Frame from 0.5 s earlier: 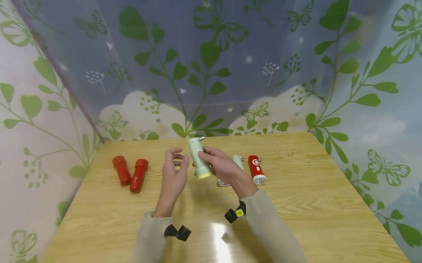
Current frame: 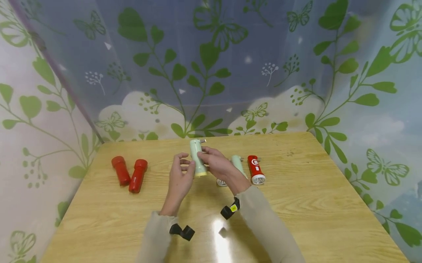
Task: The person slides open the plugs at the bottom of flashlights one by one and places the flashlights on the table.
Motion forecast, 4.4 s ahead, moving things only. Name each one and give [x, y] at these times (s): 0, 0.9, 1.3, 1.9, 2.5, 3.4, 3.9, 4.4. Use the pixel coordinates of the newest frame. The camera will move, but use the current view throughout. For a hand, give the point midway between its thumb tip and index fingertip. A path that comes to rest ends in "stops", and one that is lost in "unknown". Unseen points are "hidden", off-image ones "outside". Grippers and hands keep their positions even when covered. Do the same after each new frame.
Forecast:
mint green flashlight: [198, 158] [199, 160] [198, 163] [198, 168] [201, 169] [203, 170] [199, 168] [199, 168]
left hand: [193, 157] [198, 161] [198, 163] [198, 168] [202, 169] [204, 169] [200, 170] [180, 183]
right hand: [198, 149] [200, 151] [200, 155] [198, 161] [197, 165] [204, 160] [204, 150] [173, 153]

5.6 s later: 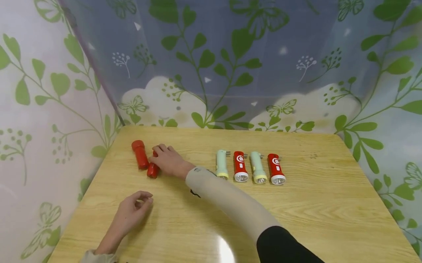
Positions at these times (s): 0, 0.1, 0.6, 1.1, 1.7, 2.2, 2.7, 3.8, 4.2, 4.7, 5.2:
plain red flashlight: [154, 165] [154, 165] [156, 166] [163, 158] [187, 162] [204, 180] [214, 176] [217, 176] [218, 175] stops
left hand: [156, 194] [156, 193] [158, 192] [163, 183] [172, 175] [187, 170] [197, 162] [208, 156] [210, 155] stops
right hand: [158, 161] [158, 162] [161, 162] [168, 158] [185, 156] [192, 171] [207, 165] [208, 164] [210, 164] stops

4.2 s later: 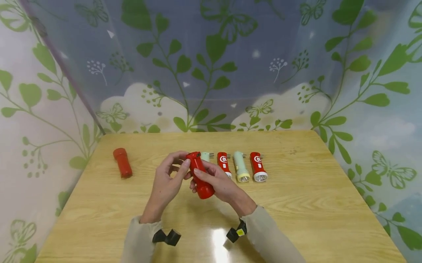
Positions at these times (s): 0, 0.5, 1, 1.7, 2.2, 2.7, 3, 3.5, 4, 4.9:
plain red flashlight: [200, 175] [202, 174] [202, 175] [202, 176] [202, 176] [201, 176] [202, 176] [201, 177] [201, 176] [190, 155]
left hand: [191, 157] [193, 155] [194, 156] [195, 157] [195, 157] [195, 157] [195, 158] [196, 157] [196, 157] [181, 152]
right hand: [191, 166] [194, 164] [193, 165] [194, 167] [194, 167] [194, 168] [194, 168] [194, 168] [194, 167] [189, 147]

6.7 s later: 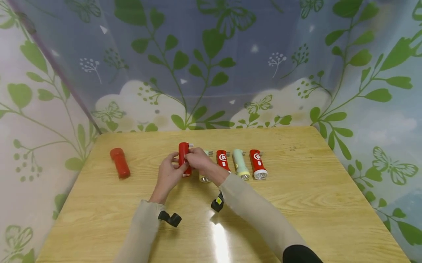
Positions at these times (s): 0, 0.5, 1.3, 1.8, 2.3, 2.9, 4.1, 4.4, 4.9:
left hand: [185, 156] [187, 159] [187, 163] [187, 163] [173, 174] [136, 197] [118, 210] stops
right hand: [185, 155] [184, 161] [183, 162] [186, 160] [179, 143] [141, 156] [128, 165] [128, 165] [131, 163]

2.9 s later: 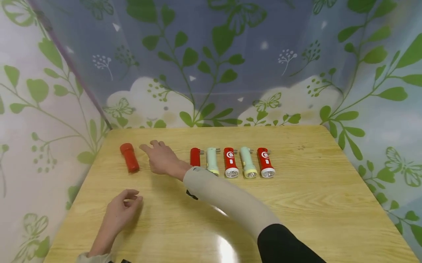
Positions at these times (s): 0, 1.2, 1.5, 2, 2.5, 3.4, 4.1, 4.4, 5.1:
plain red flashlight: [129, 158] [130, 156] [131, 156] [136, 158] [138, 155] [183, 150] [196, 157] stops
left hand: [145, 192] [128, 203] [128, 204] [129, 202] [136, 183] [176, 145] [191, 143] stops
right hand: [150, 152] [137, 160] [137, 160] [140, 158] [143, 154] [182, 151] [193, 154] stops

